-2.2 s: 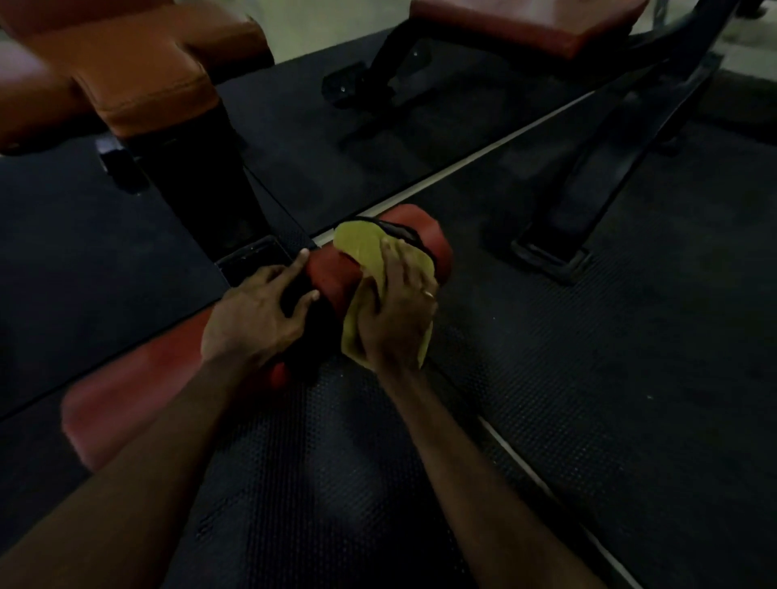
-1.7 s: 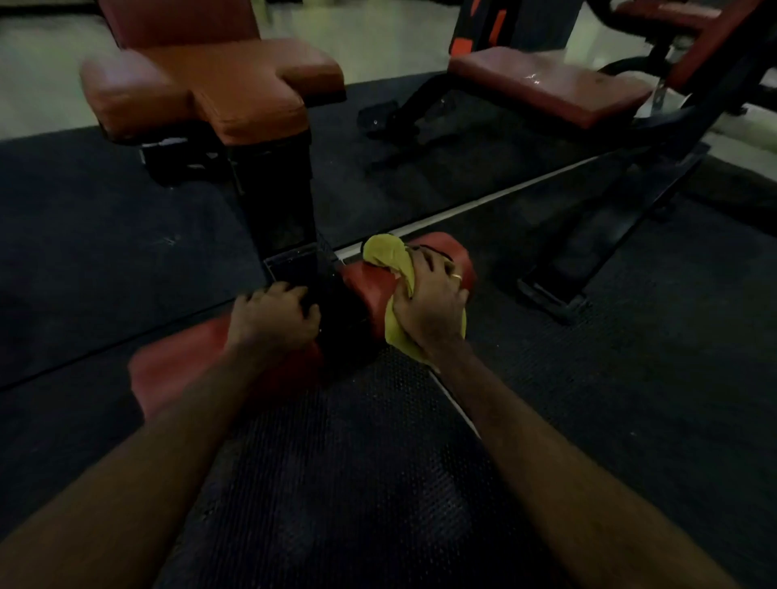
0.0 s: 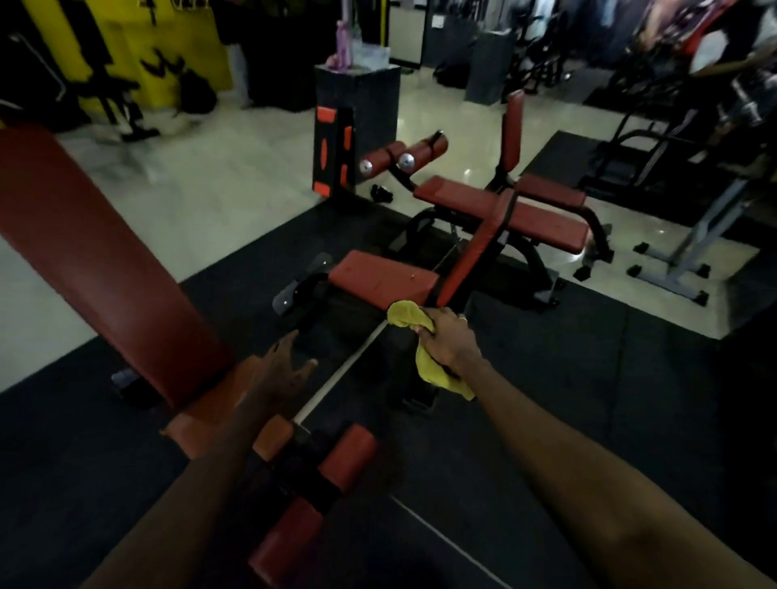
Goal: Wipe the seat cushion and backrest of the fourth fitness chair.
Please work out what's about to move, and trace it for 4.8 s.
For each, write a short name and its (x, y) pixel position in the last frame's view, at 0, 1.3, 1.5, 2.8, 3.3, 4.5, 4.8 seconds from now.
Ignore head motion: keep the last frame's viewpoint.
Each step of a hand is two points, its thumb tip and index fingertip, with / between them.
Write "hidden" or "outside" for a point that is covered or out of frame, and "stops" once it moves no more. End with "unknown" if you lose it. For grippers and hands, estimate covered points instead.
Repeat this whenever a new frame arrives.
yellow cleaning cloth: (427, 345) (512, 209) (511, 201) (500, 215) (501, 217) (498, 211) (498, 212)
right hand: (419, 325)/(423, 307) (510, 197)/(511, 191) (512, 190)/(514, 187) (492, 213)/(510, 206) (493, 216)/(513, 208) (503, 208)/(511, 213) (503, 209)/(511, 213)

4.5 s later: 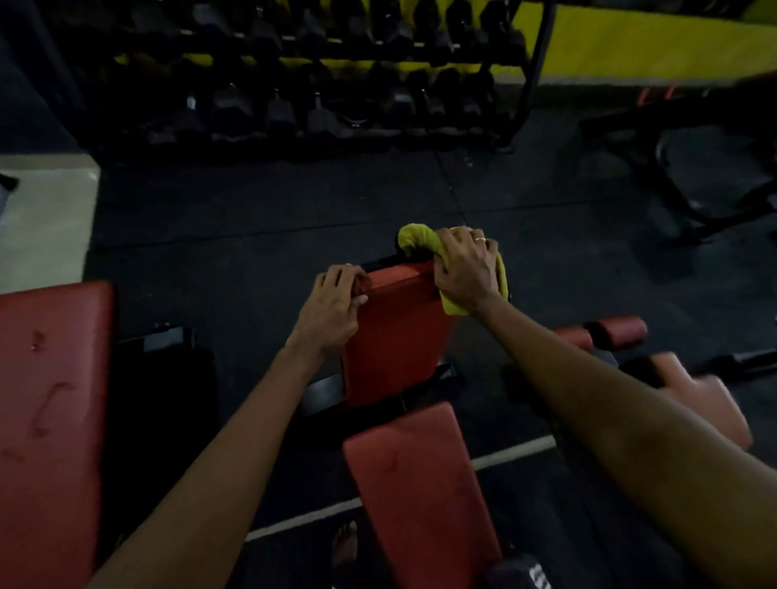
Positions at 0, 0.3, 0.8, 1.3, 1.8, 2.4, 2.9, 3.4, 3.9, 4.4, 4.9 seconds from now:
yellow cleaning cloth: (452, 261) (452, 261) (452, 260) (452, 265) (408, 285) (412, 279) (369, 286) (366, 298) (461, 280) (456, 306) (419, 321)
left hand: (361, 296)/(360, 272) (364, 293)/(370, 263) (363, 298)/(368, 268) (344, 287)/(360, 265) (334, 283)/(351, 269) (343, 278)/(355, 267) (354, 243)/(368, 248) (431, 258)/(460, 244) (434, 257)/(460, 242) (452, 257)/(471, 240) (457, 260)/(475, 238)
right hand: (438, 258)/(442, 240) (440, 258)/(443, 239) (441, 257)/(447, 239) (437, 258)/(443, 240) (406, 281)/(419, 258) (413, 274)/(426, 256) (363, 279)/(385, 264) (370, 300)/(393, 280) (475, 266)/(483, 265) (471, 291)/(466, 296) (435, 307)/(432, 314)

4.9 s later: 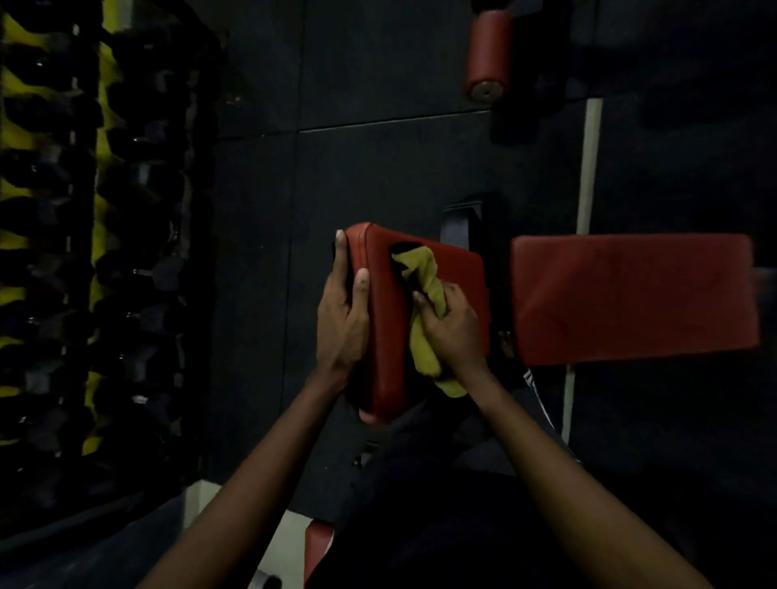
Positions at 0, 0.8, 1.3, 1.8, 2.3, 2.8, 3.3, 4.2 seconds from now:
yellow cleaning cloth: (426, 316) (419, 395) (429, 333) (415, 274) (439, 362) (435, 368) (432, 330) (426, 270)
left hand: (363, 270)/(338, 232) (382, 280)/(344, 240) (377, 246)/(352, 215) (372, 244)/(356, 211) (378, 246)/(355, 213) (378, 247)/(352, 215) (383, 252)/(348, 220) (384, 247)/(355, 219)
right hand: (414, 295)/(420, 291) (430, 383)/(433, 373) (419, 315)/(423, 291) (407, 252)/(411, 237) (437, 349)/(438, 326) (432, 346)/(439, 340) (420, 306)/(435, 280) (426, 246)/(424, 229)

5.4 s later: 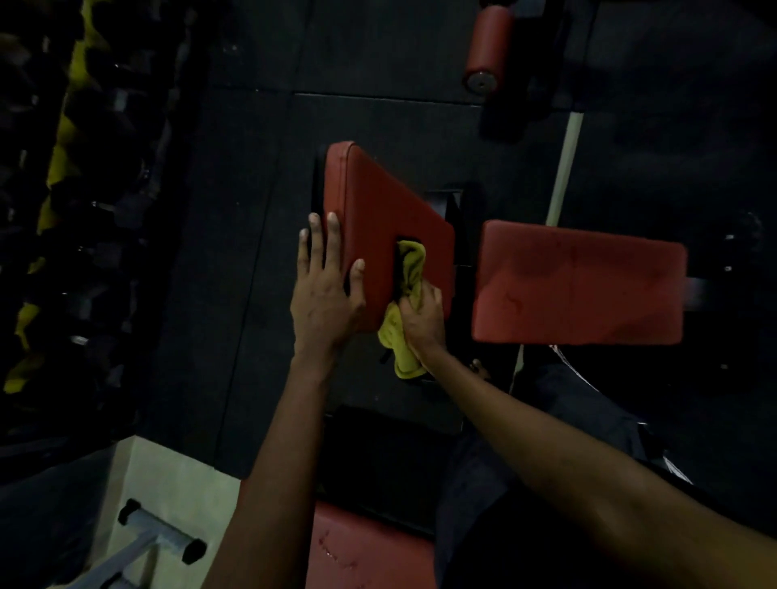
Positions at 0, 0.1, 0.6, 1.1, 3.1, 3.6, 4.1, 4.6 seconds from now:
yellow cleaning cloth: (404, 308) (405, 305) (431, 302) (436, 302) (434, 234) (438, 273) (441, 312) (440, 240)
left hand: (359, 261)/(329, 217) (357, 259)/(328, 215) (366, 285)/(321, 260) (376, 296)/(314, 307) unknown
right hand: (401, 296)/(409, 281) (401, 290)/(407, 279) (424, 289)/(428, 285) (433, 287)/(433, 286) (438, 212)/(439, 218) unknown

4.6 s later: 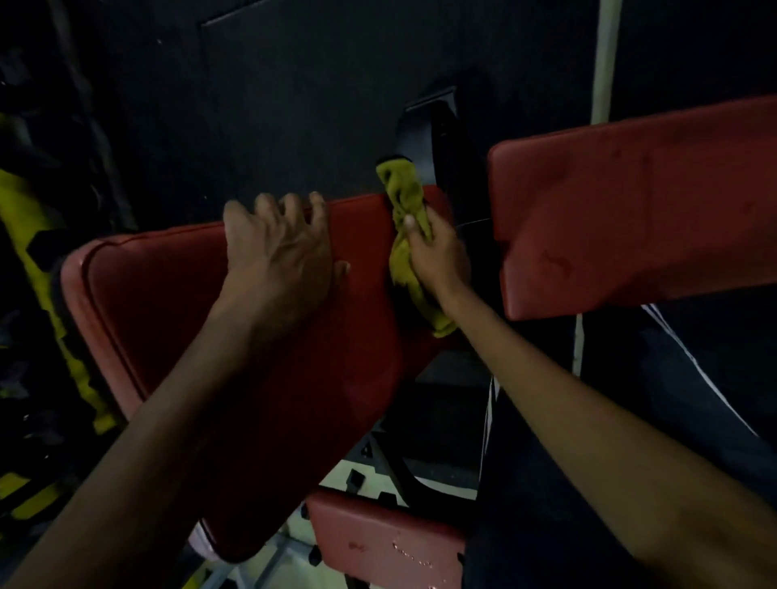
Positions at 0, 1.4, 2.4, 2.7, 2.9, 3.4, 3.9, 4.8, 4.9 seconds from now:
yellow cleaning cloth: (410, 240) (448, 323) (419, 205) (433, 263) (450, 326) (438, 215) (460, 298) (640, 242) (647, 229)
left hand: (350, 253)/(314, 176) (395, 234)/(360, 184) (395, 230)/(368, 176) (403, 243)/(391, 186) (407, 247)/(393, 189) (407, 247)/(387, 189) (408, 253)/(389, 191) (503, 270)/(482, 243) (522, 287)/(497, 265)
right hand: (403, 217)/(400, 212) (449, 296)/(443, 295) (413, 174)/(412, 187) (430, 238)/(436, 231) (451, 292)/(447, 297) (436, 189)/(433, 194) (466, 262)/(460, 278) (624, 229)/(630, 206) (631, 225)/(632, 194)

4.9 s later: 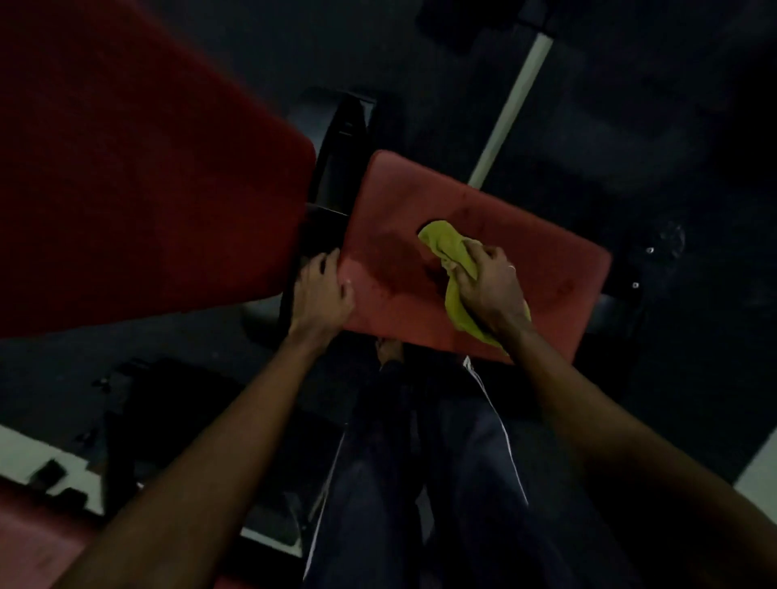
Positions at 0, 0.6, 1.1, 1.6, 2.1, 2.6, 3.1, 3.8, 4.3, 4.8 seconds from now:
yellow cleaning cloth: (461, 277) (449, 258) (410, 241) (385, 272) (355, 297) (408, 259) (410, 224) (415, 185) (444, 217) (440, 290)
left hand: (346, 282)/(334, 251) (369, 284)/(338, 267) (365, 307)/(321, 305) (358, 327)/(316, 320) (326, 371)/(315, 359) (328, 314)/(317, 298) (354, 284)/(331, 267) (369, 256)/(338, 238) (370, 256)/(342, 237) (402, 194)/(387, 165)
right hand: (453, 266)/(464, 245) (434, 267)/(420, 238) (389, 249)/(384, 217) (357, 280)/(348, 254) (350, 328)/(331, 324) (396, 271)/(374, 255) (376, 242)/(369, 211) (393, 185)/(384, 151) (420, 227)/(411, 192) (416, 284)/(435, 248)

